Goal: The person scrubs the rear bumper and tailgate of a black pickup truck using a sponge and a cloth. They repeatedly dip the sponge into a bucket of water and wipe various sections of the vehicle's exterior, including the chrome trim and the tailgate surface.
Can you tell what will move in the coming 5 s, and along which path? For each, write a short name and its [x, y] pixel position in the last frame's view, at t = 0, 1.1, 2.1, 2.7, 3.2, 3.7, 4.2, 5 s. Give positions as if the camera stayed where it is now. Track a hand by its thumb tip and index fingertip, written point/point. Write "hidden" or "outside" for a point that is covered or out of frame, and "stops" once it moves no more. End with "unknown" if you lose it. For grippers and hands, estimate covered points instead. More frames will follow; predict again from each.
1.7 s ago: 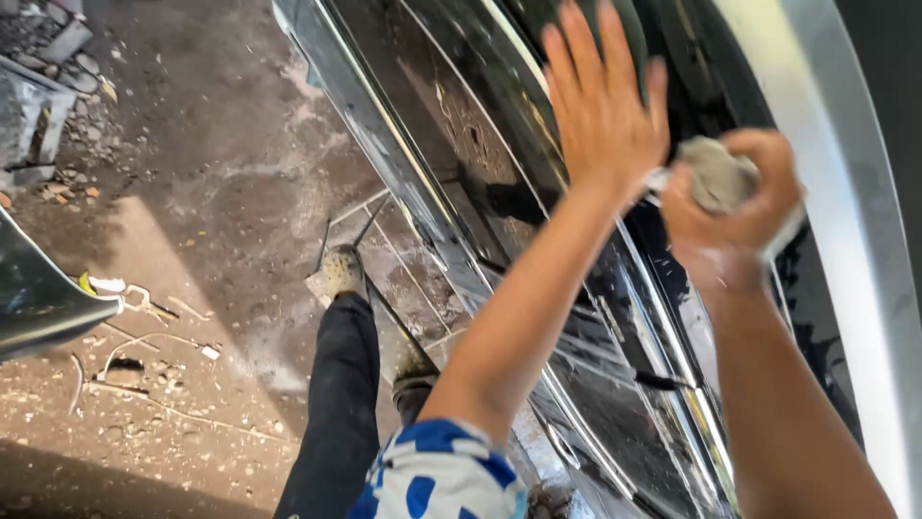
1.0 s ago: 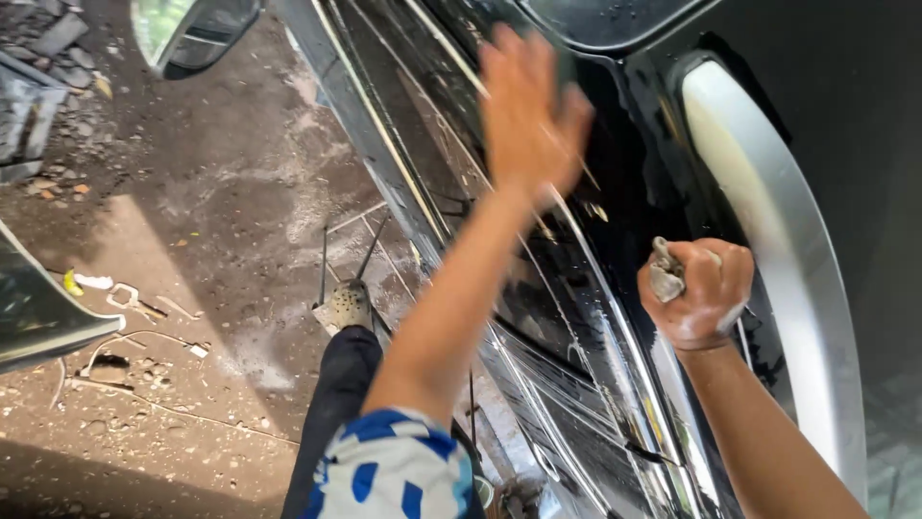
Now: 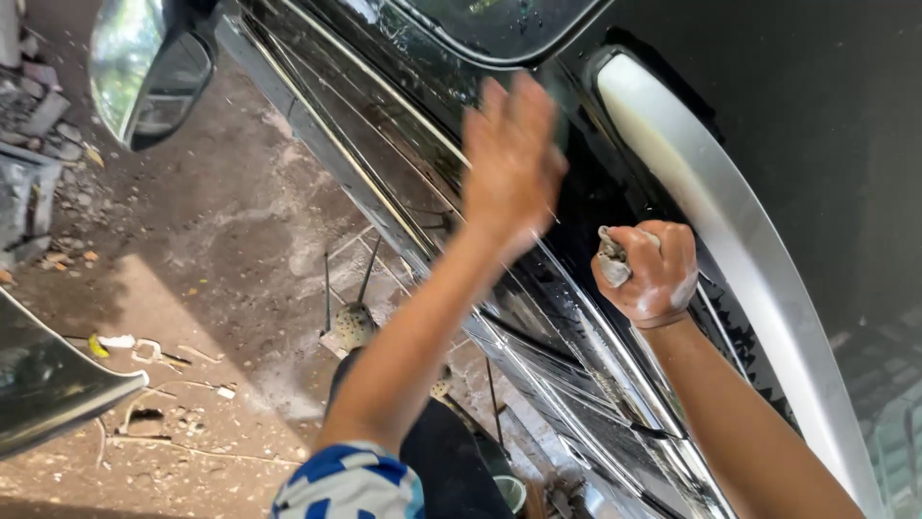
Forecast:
grey-beige cloth: [614, 258] [640, 252] [640, 188] [841, 175] [677, 22] [844, 325] [761, 237] [887, 362]
thin blue-green scrubbing pad: [547, 123] [540, 156] [546, 114] [538, 118] [537, 105] [531, 102] stops
left hand: [546, 152]/[541, 90] [575, 186]/[529, 139] [561, 106]/[543, 49] [557, 110]/[536, 57] [555, 106]/[536, 57] [545, 104]/[530, 56] [546, 99]/[522, 58] [552, 100]/[524, 56]
right hand: [606, 245]/[615, 233] [629, 243]/[641, 231] [627, 177]/[655, 165] [835, 181]/[869, 172] [647, 66]/[669, 35] [827, 341]/[845, 330] [750, 264]/[755, 263] [876, 363]/[890, 373]

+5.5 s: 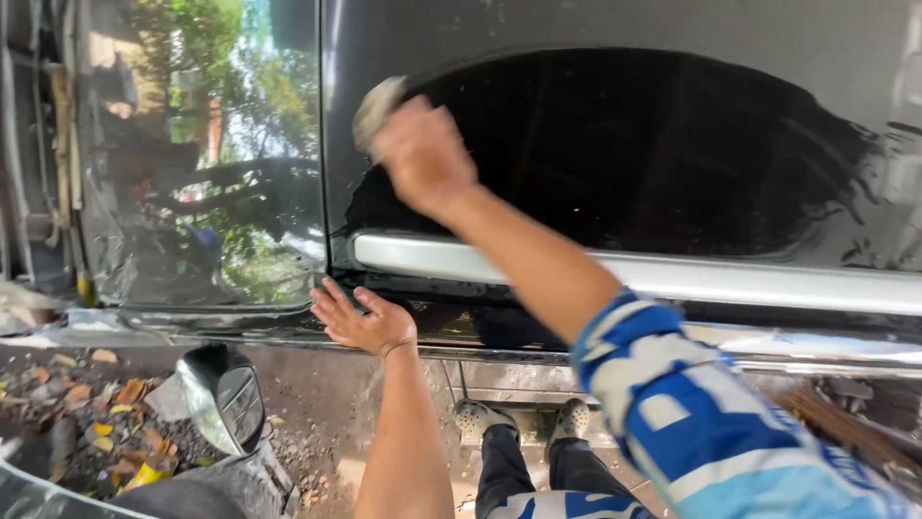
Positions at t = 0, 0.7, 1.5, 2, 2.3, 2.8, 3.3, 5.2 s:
grey-beige cloth: [377, 112] [872, 127] [315, 184] [898, 77] [691, 97] [308, 135] [714, 38] [774, 487]
right hand: [386, 151]/[386, 149] [849, 160]/[875, 141] [350, 175]/[346, 177] [869, 83]/[896, 62] unknown

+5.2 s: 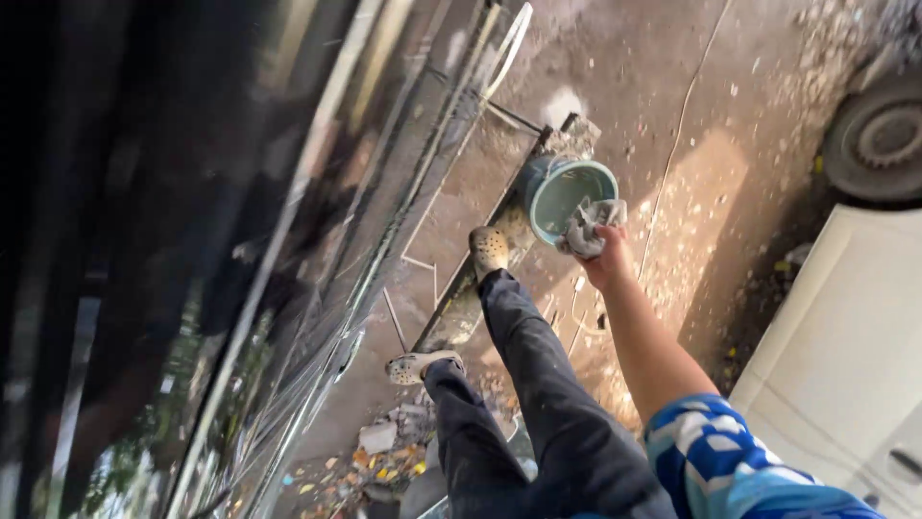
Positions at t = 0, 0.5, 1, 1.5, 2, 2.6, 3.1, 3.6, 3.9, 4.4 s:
grey-beige cloth: [591, 228] [597, 213] [604, 195] outside outside outside outside outside outside outside
right hand: [599, 226]/[601, 209] [548, 206]/[557, 193] [652, 193]/[609, 169] outside outside outside outside outside outside outside

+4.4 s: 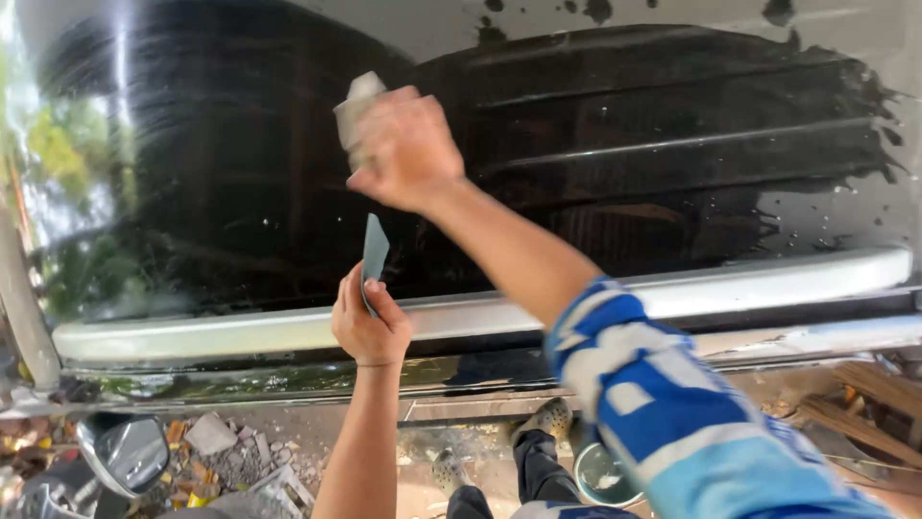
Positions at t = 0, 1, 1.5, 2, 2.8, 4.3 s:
grey-beige cloth: [360, 115] [373, 22] hidden hidden [762, 220] outside
thin blue-green scrubbing pad: [375, 254] [378, 250] [375, 254] [360, 254] [359, 256] [341, 247]
left hand: [369, 278]/[362, 261] [373, 273]/[367, 258] [369, 281]/[364, 270] [353, 266]/[344, 266] [350, 272]/[348, 277] [340, 262]/[326, 255]
right hand: [373, 168]/[376, 129] [380, 31]/[393, 16] unknown

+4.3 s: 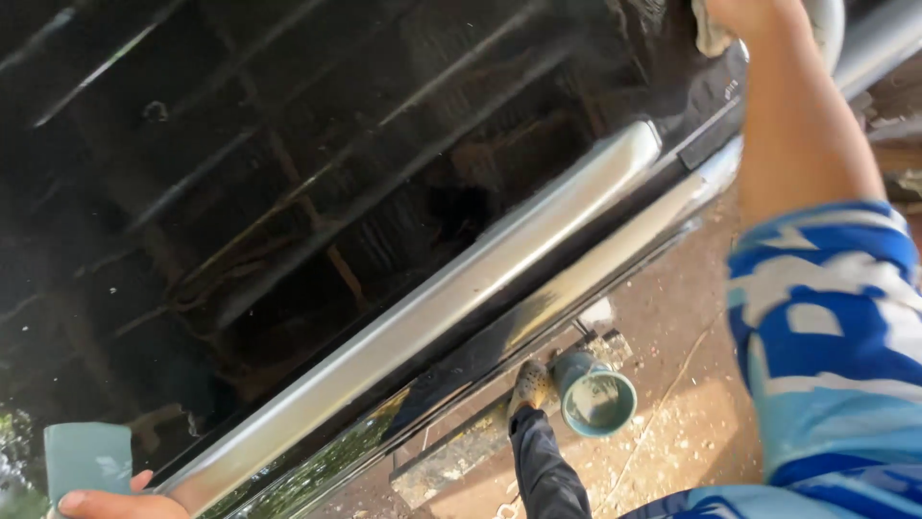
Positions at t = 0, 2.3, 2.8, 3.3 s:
grey-beige cloth: [713, 29] [593, 398] [598, 402] [641, 442]
right hand: [735, 3]/[741, 23] [593, 404]/[613, 402] [613, 412]/[608, 396] [676, 464]/[634, 430]

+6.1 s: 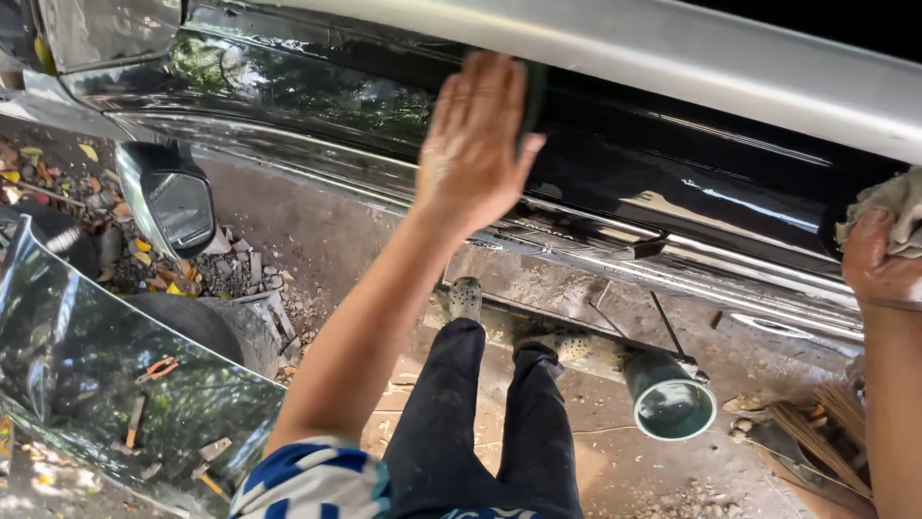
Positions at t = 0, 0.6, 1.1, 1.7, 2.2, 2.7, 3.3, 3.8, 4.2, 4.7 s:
grey-beige cloth: hidden hidden [879, 215] [877, 212] [878, 223] [878, 224] [844, 199] outside outside outside
thin blue-green scrubbing pad: [524, 98] [517, 95] [577, 111] [659, 134] [583, 107] hidden hidden [904, 187] outside outside
left hand: [551, 139]/[526, 70] [532, 126]/[513, 65] [609, 121]/[592, 85] [622, 175]/[634, 107] [608, 131]/[592, 83] [654, 134]/[645, 127] [805, 257]/[821, 221] [865, 232]/[885, 175] [895, 234]/[912, 172] outside

